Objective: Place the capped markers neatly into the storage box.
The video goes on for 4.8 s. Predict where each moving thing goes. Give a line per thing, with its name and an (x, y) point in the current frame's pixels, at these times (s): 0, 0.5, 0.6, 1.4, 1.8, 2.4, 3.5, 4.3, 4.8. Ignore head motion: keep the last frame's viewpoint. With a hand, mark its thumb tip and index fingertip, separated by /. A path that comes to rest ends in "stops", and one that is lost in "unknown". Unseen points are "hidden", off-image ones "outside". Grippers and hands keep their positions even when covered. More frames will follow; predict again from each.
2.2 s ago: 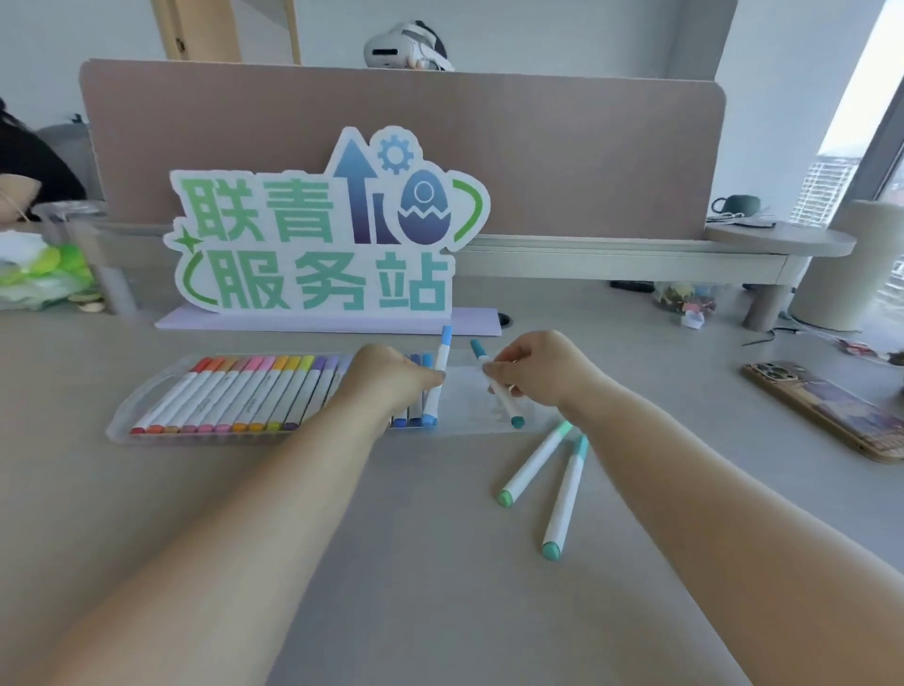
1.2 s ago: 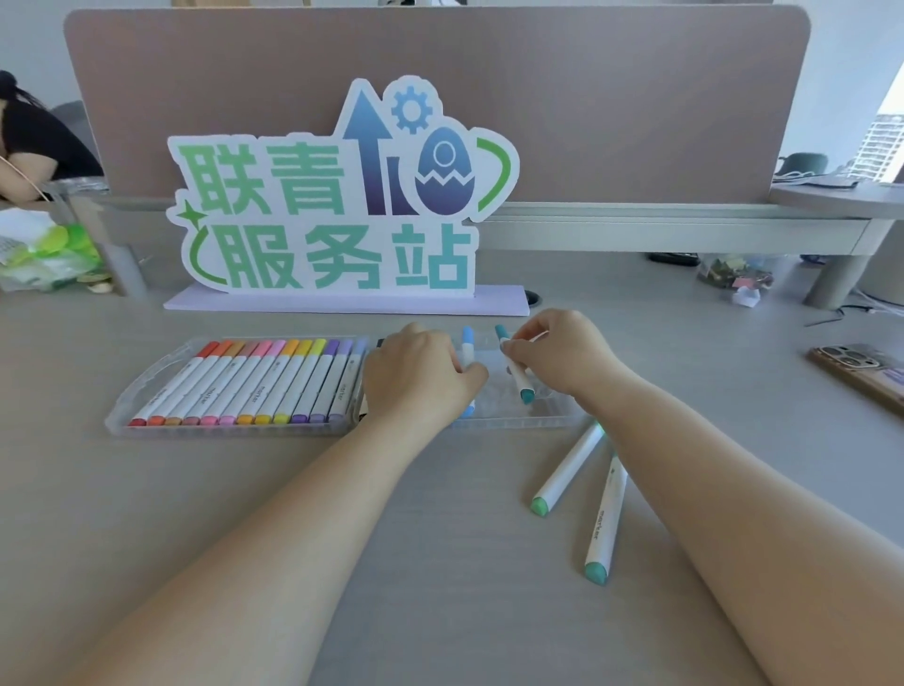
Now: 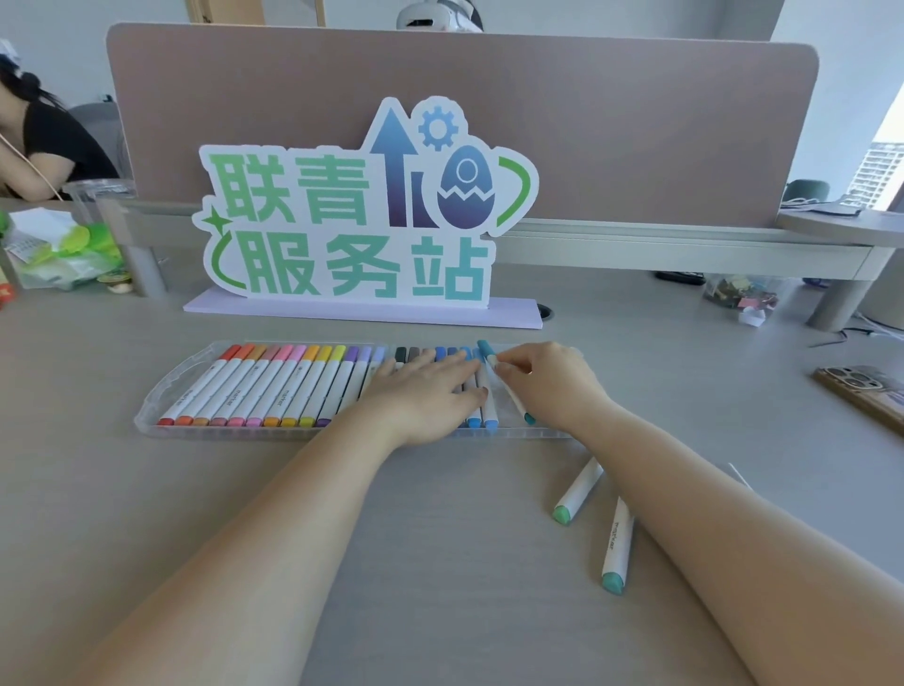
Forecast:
light green capped marker: (581, 487) (581, 487) (581, 487) (581, 487) (581, 487) (581, 470) (477, 342) (471, 352) (536, 369)
mint turquoise capped marker: (620, 535) (620, 535) (620, 535) (620, 535) (620, 535) (620, 535) (573, 400) (515, 382) hidden
left hand: (478, 383)/(480, 355) (495, 392)/(482, 354) (494, 391)/(484, 355) (464, 380)/(479, 355) (519, 394)/(517, 371) (575, 479)/(550, 479) (475, 362)/(467, 362) (472, 363)/(468, 363) (528, 371)/(514, 368)
right hand: (504, 357)/(497, 374) (505, 356)/(503, 345) (505, 355)/(500, 342) (495, 365)/(500, 386) (641, 377)/(614, 376) (629, 457)/(657, 476) (556, 377)/(560, 381) (505, 362)/(513, 396) (613, 378)/(609, 368)

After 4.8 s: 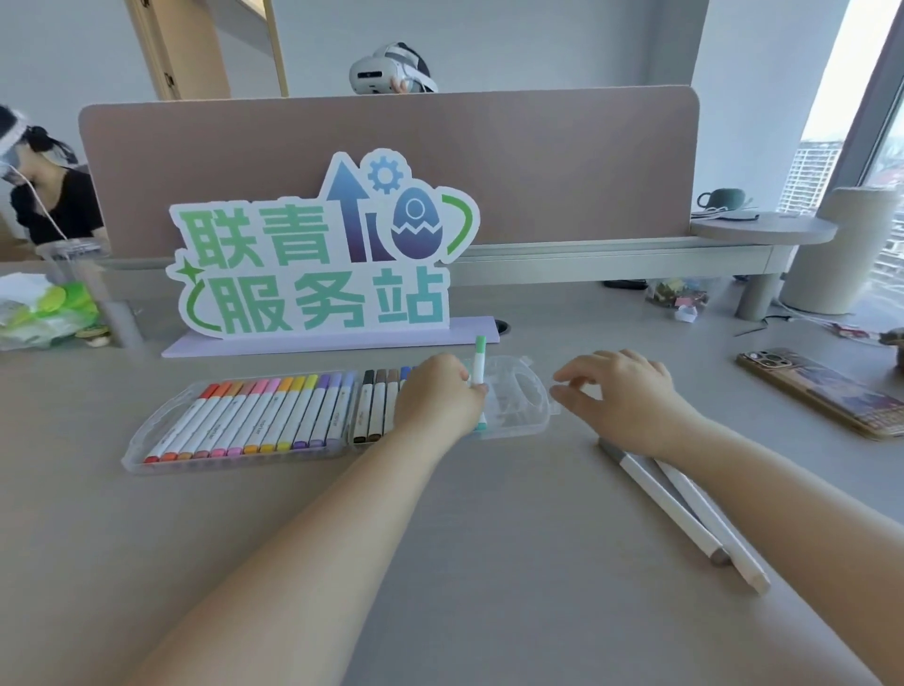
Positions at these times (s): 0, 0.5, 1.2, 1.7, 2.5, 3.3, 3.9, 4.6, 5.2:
light green capped marker: (479, 376) (487, 385) (486, 398) stops
gray capped marker: (662, 501) (662, 501) (662, 501) (672, 508) (571, 473) (500, 395) stops
white capped marker: (712, 522) (712, 522) (712, 522) (728, 528) (715, 477) (533, 375) (523, 375) (512, 392) (512, 393)
left hand: (481, 380)/(469, 379) (486, 382)/(477, 404) (500, 391)/(496, 375) (667, 461)/(617, 458) (580, 450)/(560, 466) (501, 359)/(476, 357) (511, 403)/(502, 373) (491, 394)/(496, 374) (496, 403)/(495, 375)
right hand: (551, 379)/(550, 370) (561, 396)/(560, 387) (582, 398)/(579, 401) (677, 492)/(714, 495) (715, 473)/(720, 474) (531, 363)/(532, 366) (521, 366)/(521, 359) (508, 370)/(499, 369) (501, 383)/(502, 381)

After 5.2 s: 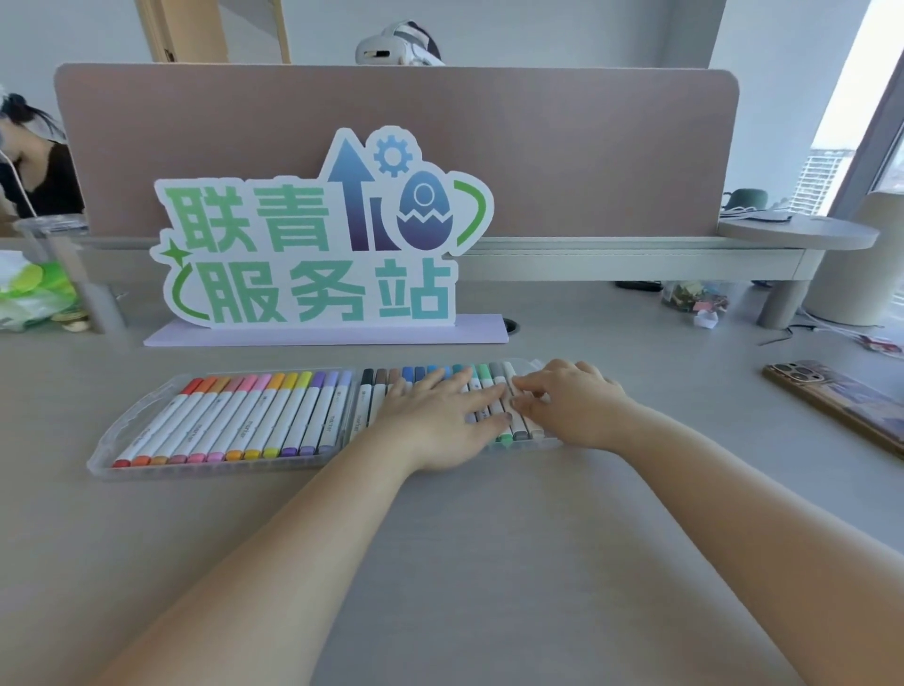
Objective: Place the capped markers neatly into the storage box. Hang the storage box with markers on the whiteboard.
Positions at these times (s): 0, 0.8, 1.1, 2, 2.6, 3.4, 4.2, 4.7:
clear plastic marker storage box: (346, 416) (347, 415) (348, 415) (399, 359) (420, 357) (434, 394) (417, 370) (420, 372)
left hand: (507, 411)/(505, 380) (336, 412)/(322, 371) (182, 421)/(130, 418) (460, 316)/(388, 194) (376, 295)/(357, 216) (343, 271)/(355, 218) (327, 280)/(330, 208) (331, 282)/(327, 205)
right hand: (512, 388)/(512, 385) (539, 392)/(553, 372) (538, 399)/(560, 414) (553, 222)/(450, 252) (507, 265)/(487, 247) (512, 261)/(504, 213) (497, 268)/(502, 203) (495, 266)/(493, 214)

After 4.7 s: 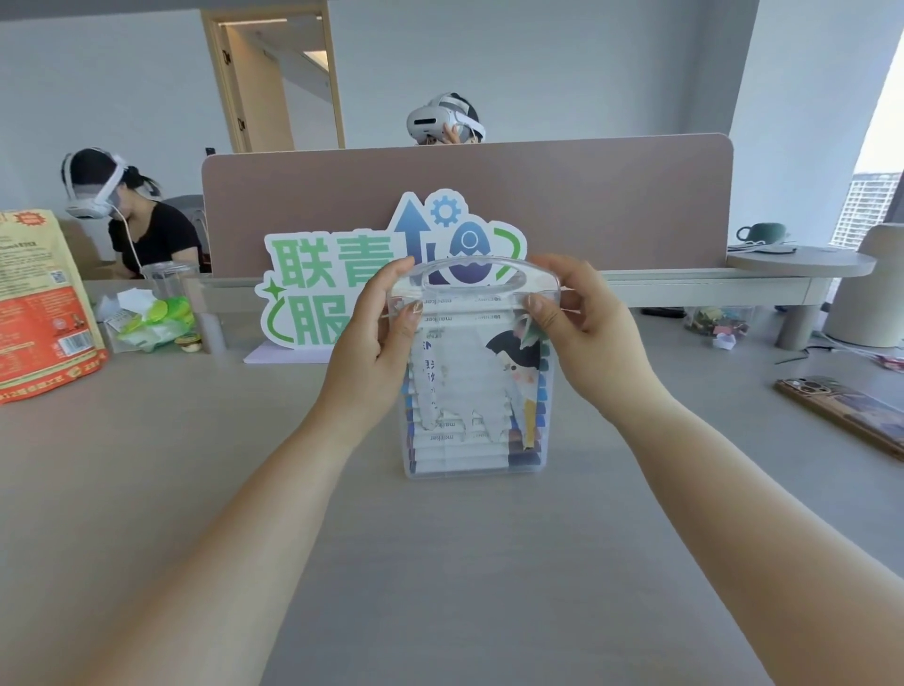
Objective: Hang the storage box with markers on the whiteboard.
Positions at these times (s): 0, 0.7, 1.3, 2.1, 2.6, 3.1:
clear plastic marker storage box: (476, 368) (511, 379) hidden hidden hidden hidden
left hand: (416, 305)/(416, 255) (458, 419)/(467, 397) unknown
right hand: (529, 293)/(527, 257) (587, 410)/(577, 383) unknown

